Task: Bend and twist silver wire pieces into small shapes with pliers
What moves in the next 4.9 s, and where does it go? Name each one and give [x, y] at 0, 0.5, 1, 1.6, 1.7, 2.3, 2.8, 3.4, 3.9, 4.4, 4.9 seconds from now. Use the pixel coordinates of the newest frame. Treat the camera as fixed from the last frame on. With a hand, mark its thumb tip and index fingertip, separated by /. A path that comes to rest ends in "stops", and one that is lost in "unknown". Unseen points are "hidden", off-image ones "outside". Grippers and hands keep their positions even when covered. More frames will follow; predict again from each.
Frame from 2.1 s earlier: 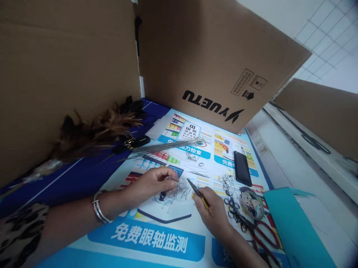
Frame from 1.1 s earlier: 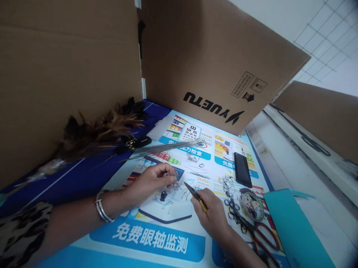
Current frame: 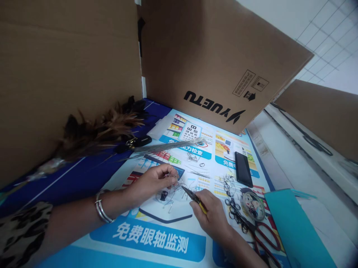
left hand: [177, 179]/[175, 179] [177, 177]/[174, 178] [177, 177]/[174, 178] [177, 177]/[175, 178] [177, 177]/[175, 178] [177, 177]/[174, 178] [177, 178]/[174, 179] [177, 180]/[175, 179] [177, 187]/[181, 184] [178, 186]/[178, 186] [178, 189]/[176, 188]

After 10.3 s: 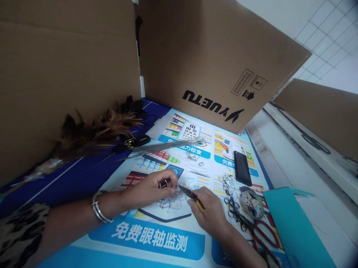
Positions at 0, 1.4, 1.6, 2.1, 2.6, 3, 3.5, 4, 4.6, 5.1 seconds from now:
right hand: [191, 201]/[192, 197] [192, 200]/[192, 198] [192, 200]/[192, 197] [193, 200]/[193, 196] [194, 199]/[194, 192] [196, 200]/[195, 194] [195, 198]/[196, 196] [196, 198]/[197, 196] [194, 199]/[195, 204] [198, 197]/[199, 192]

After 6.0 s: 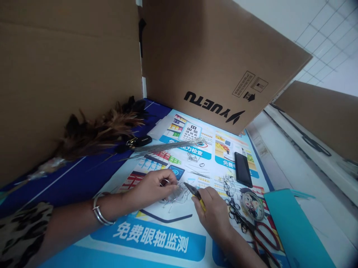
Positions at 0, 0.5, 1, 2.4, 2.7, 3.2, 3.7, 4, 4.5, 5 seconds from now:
yellow-handled needle-nose pliers: [197, 195] [197, 195] [198, 194] [195, 199] [196, 198] [196, 197] [194, 200] [194, 202] [197, 198] [198, 197]
left hand: [178, 186]/[173, 187] [177, 185]/[173, 186] [178, 185]/[174, 186] [177, 186]/[179, 184] [177, 187]/[180, 185] [178, 187]/[178, 185] [178, 189]/[177, 189] [179, 193]/[177, 191] [179, 189]/[179, 192] [180, 190]/[179, 191]
right hand: [195, 198]/[197, 196] [195, 198]/[197, 197] [198, 197]/[199, 191] [194, 203]/[194, 199] [194, 202]/[194, 199] [195, 201]/[195, 198] [193, 205]/[192, 200] [193, 206]/[192, 201] [196, 202]/[195, 200] [195, 200]/[195, 200]

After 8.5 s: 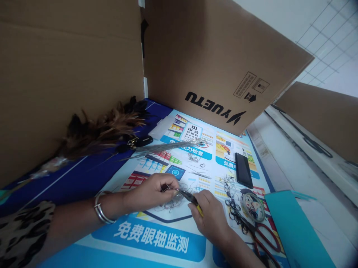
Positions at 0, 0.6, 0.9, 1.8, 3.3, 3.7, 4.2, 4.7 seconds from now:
left hand: [175, 191]/[175, 195] [178, 188]/[176, 191] [179, 187]/[176, 191] [179, 189]/[178, 191] [179, 192]/[177, 191] [179, 193]/[176, 191] [178, 195]/[181, 190] [179, 194]/[182, 196]

